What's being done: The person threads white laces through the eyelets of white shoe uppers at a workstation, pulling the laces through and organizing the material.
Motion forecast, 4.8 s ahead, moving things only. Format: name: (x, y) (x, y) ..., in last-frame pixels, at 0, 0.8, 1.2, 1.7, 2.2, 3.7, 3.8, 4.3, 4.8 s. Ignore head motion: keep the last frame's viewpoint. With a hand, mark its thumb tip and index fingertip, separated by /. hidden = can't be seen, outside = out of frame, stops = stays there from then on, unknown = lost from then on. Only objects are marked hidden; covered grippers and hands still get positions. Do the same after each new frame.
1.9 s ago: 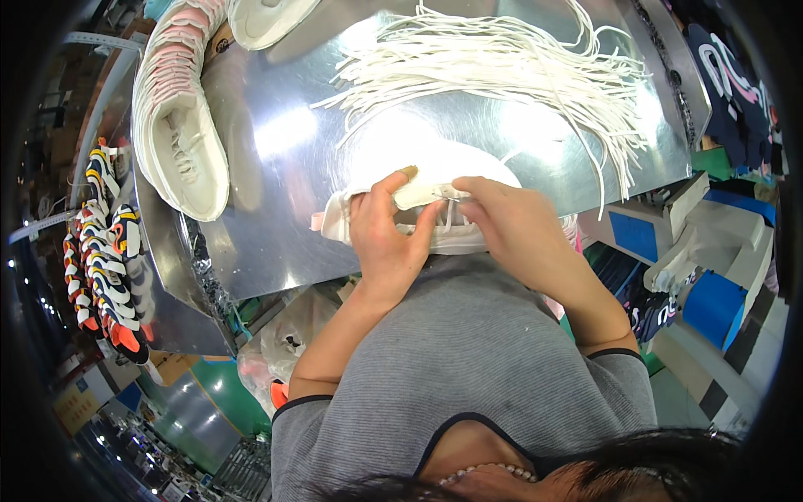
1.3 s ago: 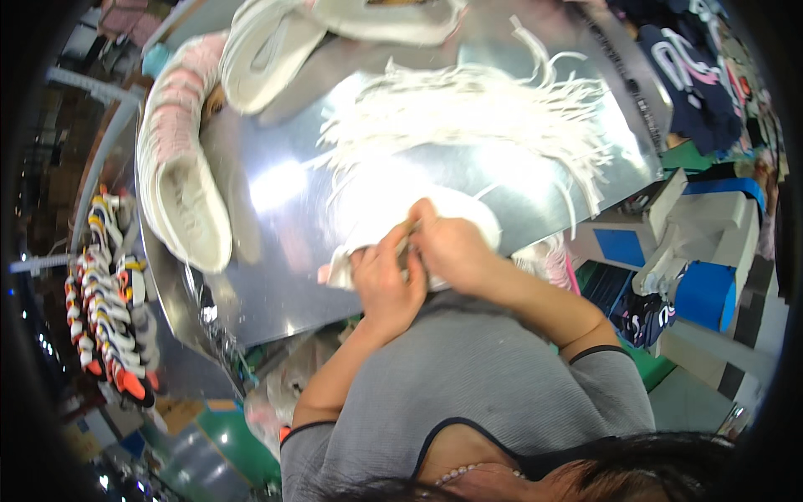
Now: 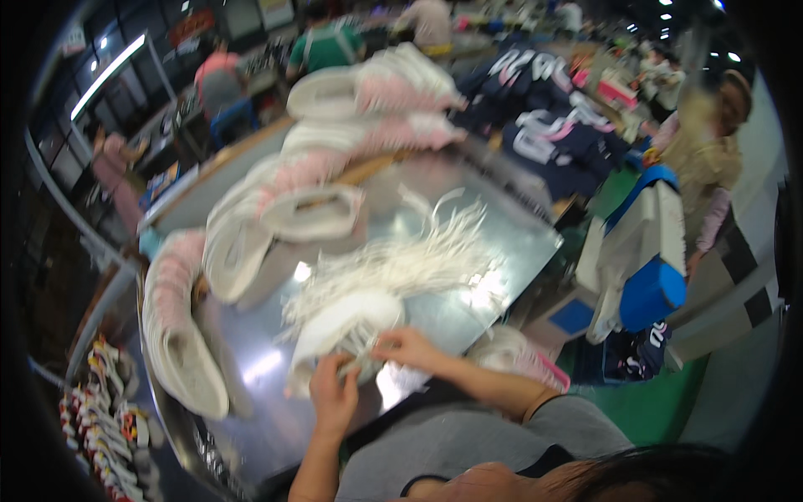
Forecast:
white shoe upper: (348, 336) (357, 357) (353, 361) (351, 360) (345, 358) (351, 366) (348, 367) (342, 379) (340, 381)
white shoelace: (361, 339) (384, 354) (380, 352) (372, 346) (366, 349) (375, 368) (374, 369) (371, 388) (363, 378)
small metal lacing hook: hidden (410, 343) (400, 335) (407, 325) (393, 337) (428, 356) (448, 312) (367, 362) (374, 349)
left hand: (351, 369)/(344, 360) (372, 374)/(367, 357) (371, 378)/(364, 364) (370, 375)/(361, 363) (367, 369)/(360, 358) (371, 387)/(363, 383) (368, 389)/(363, 385) (363, 396)/(363, 389) (358, 385)/(337, 365)
right hand: (372, 353)/(374, 353) (395, 353)/(396, 353) (386, 345)/(389, 344) (409, 332)/(398, 325) (377, 348)/(373, 341) (418, 356)/(423, 345) (422, 336)/(420, 326) (362, 372)/(356, 361) (360, 361)/(358, 358)

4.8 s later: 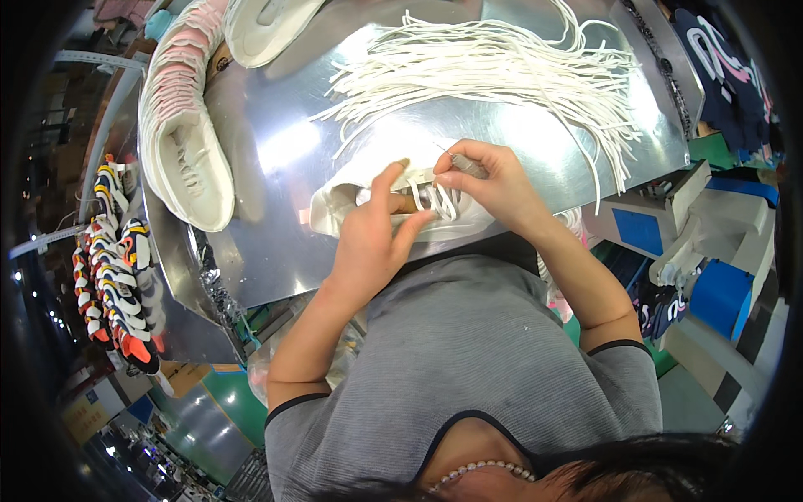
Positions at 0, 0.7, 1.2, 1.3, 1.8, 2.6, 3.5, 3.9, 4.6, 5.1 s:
white shoe upper: (401, 196) (390, 189) (396, 199) (396, 203) (402, 207) (403, 202) (412, 183) (409, 187) (401, 182) (404, 181)
white shoelace: (437, 201) (431, 197) (413, 208) (409, 210) (440, 215) (420, 208) (437, 186) (434, 188) (424, 180) (427, 184)
small metal lacing hook: (467, 164) (454, 175) (453, 182) (453, 183) (453, 190) hidden hidden hidden (452, 217) (456, 223)
left hand: (426, 210)/(404, 171) (417, 192)/(394, 169) (398, 208)/(396, 181) (393, 207)/(392, 180) (413, 212)/(400, 181) (412, 207)/(396, 165) (406, 178)/(402, 156) (409, 235)/(395, 202) (417, 219)/(402, 209) (420, 222)/(406, 212)
right hand: (440, 174)/(438, 169) (445, 184)/(449, 176) (416, 203)/(416, 190) (417, 203)/(419, 191) (450, 196)/(451, 186) (441, 208)/(425, 193) (436, 226)/(422, 219) (449, 229)/(421, 210) (445, 225)/(452, 218) (452, 225)/(461, 224)

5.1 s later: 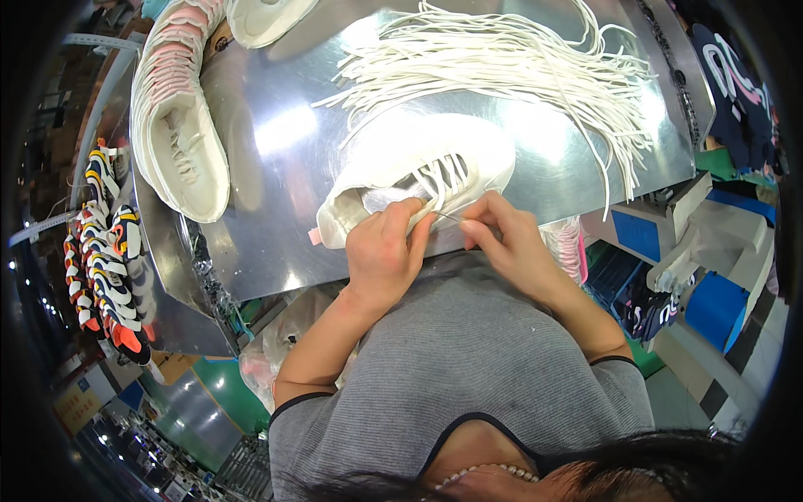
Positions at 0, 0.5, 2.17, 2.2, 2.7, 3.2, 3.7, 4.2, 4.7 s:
white shoe upper: (417, 176) (417, 181) (384, 204) (369, 202) (183, 175) (189, 164) stops
white shoe upper: hidden hidden outside outside outside outside outside (311, 26) (378, 182)
white shoelace: (439, 179) (439, 180) (426, 188) (414, 188) hidden hidden hidden hidden hidden
white shoelace: hidden hidden hidden hidden hidden hidden (429, 47) hidden (449, 281)
small metal lacing hook: (467, 222) (448, 222) hidden hidden (468, 106) (400, 60) (438, 39) hidden hidden
left hand: (429, 218)/(416, 208) (431, 225)/(424, 215) (348, 220)/(345, 188) (334, 220)/(327, 185) (192, 120)/(171, 127) outside (271, 73)/(243, 61) (238, 67)/(225, 70) (421, 198)/(418, 172)
right hand: (463, 224)/(471, 223) (455, 224)/(460, 228) (461, 150)/(448, 141) (449, 156)/(436, 146) (456, 108)/(452, 92) (374, 61)/(378, 55) (412, 50)/(414, 50) unknown

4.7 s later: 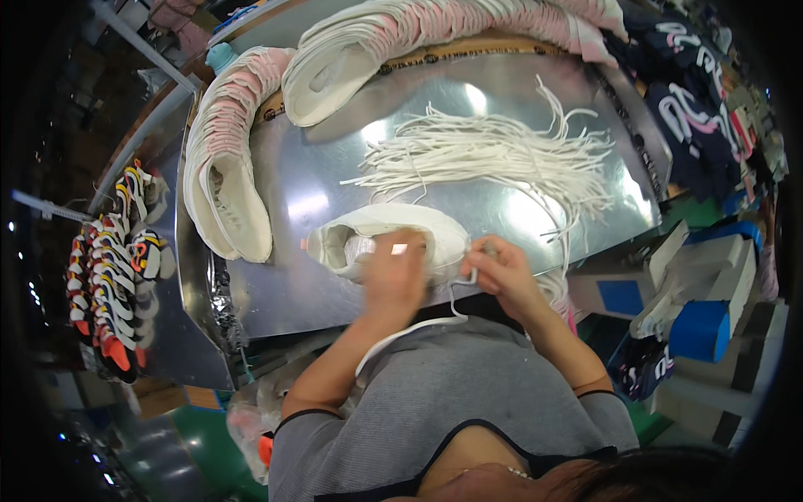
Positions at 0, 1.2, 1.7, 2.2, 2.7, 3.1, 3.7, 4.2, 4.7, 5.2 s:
white shoe upper: (386, 243) (385, 254) (376, 253) (359, 199) (358, 135) (384, 234) (399, 231) (407, 231) (403, 223) (410, 251)
white shoelace: (439, 320) (423, 264) (414, 261) (393, 229) (415, 209) (419, 220) (426, 231) (418, 225) (442, 266) (442, 267)
small metal lacing hook: hidden (440, 248) (423, 235) (468, 196) (485, 319) (432, 208) (451, 244) (473, 221) (494, 199) (491, 216)
left hand: (419, 256)/(417, 236) (406, 245)/(411, 239) (397, 249)/(401, 236) (373, 239)/(374, 226) (353, 194)/(346, 175) (396, 251)/(389, 238) (416, 230)/(406, 235) (423, 251)/(423, 241) (412, 257)/(414, 255) (427, 243)/(427, 240)
right hand: (472, 250)/(470, 249) (436, 252)/(437, 249) (429, 243)/(434, 226) (433, 211)/(436, 199) (465, 323)/(469, 316) (412, 215)/(418, 205) (444, 242)/(447, 239) (427, 250)/(431, 236) (460, 212)/(470, 198) (464, 213)/(472, 212)

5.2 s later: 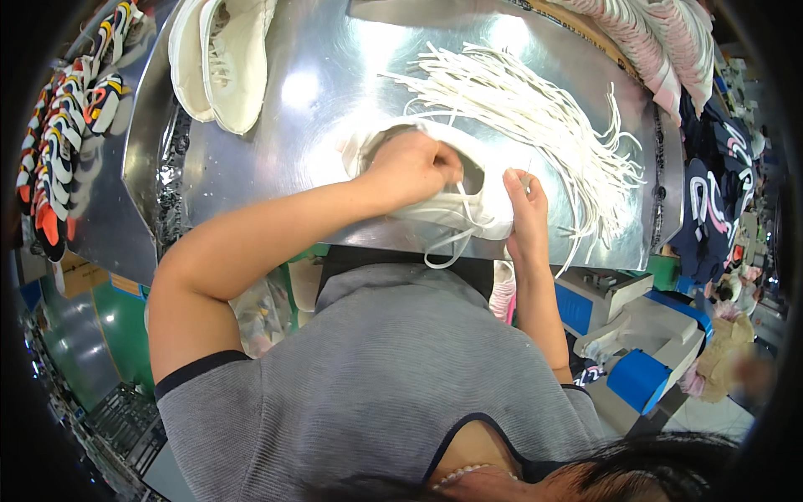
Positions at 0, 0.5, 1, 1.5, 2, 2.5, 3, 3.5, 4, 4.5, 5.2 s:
white shoe upper: (433, 182) (424, 170) (441, 156) (459, 150) (505, 146) (440, 161) (445, 165) (439, 163) (452, 159) (467, 161) (473, 162)
white shoelace: (462, 216) (455, 219) (443, 188) (440, 157) (506, 217) (451, 194) (461, 195) (454, 212) (467, 204) (470, 201) (463, 191)
small metal lacing hook: (527, 186) (512, 188) (520, 182) (525, 176) (533, 195) (482, 175) (498, 189) (493, 167) (487, 148) (504, 142) (500, 200)
left hand: (459, 183)/(455, 178) (456, 184)/(454, 179) (396, 137)/(395, 132) (345, 139)/(345, 130) (522, 184)/(536, 166) (458, 153)/(446, 153) (454, 166)/(449, 148) (452, 177)/(448, 165) (454, 187)/(453, 168) (440, 202)/(438, 199) (448, 207)/(444, 198)
right hand: (503, 169)/(506, 171) (488, 174)/(496, 177) (490, 172)/(503, 172) (506, 172)/(523, 168) (510, 187)/(520, 168) (466, 171)/(478, 152) (490, 186)/(491, 183) (467, 177)/(472, 178) (483, 154)/(490, 142) (499, 146)/(504, 134) (502, 208)/(488, 182)

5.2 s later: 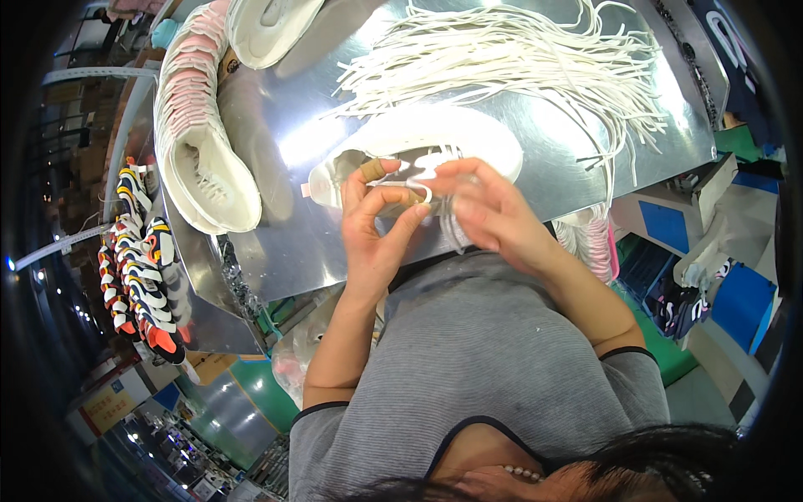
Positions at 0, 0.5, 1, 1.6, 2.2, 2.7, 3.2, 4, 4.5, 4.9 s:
white shoe upper: (417, 161) (416, 161) (405, 166) (421, 164) (414, 180) (396, 192) (399, 201) (400, 197) (403, 173) (401, 157)
white shoelace: (433, 188) (436, 186) (454, 179) (454, 175) (449, 213) (439, 198) (435, 210) (423, 206) (444, 186) (443, 166)
small metal lacing hook: (462, 183) (452, 169) (465, 113) (452, 152) (440, 186) (441, 153) (449, 186) (476, 171) (491, 163) (497, 133)
left hand: (425, 211)/(415, 206) (433, 212)/(421, 208) (426, 192)/(411, 185) (435, 200)/(423, 191) (426, 216)/(429, 214) (428, 203)/(384, 162) (410, 193)/(387, 170) (394, 187)/(393, 166) (401, 172)/(381, 136) (392, 191)/(369, 154)
right hand: (460, 196)/(445, 169) (447, 175)/(433, 148) (446, 132)/(451, 100) (450, 191)/(459, 185) (441, 198)/(432, 183) (416, 170)/(414, 163) (441, 193)/(447, 182) (426, 189)/(427, 167) (477, 169)/(480, 156) (473, 145)/(479, 139)

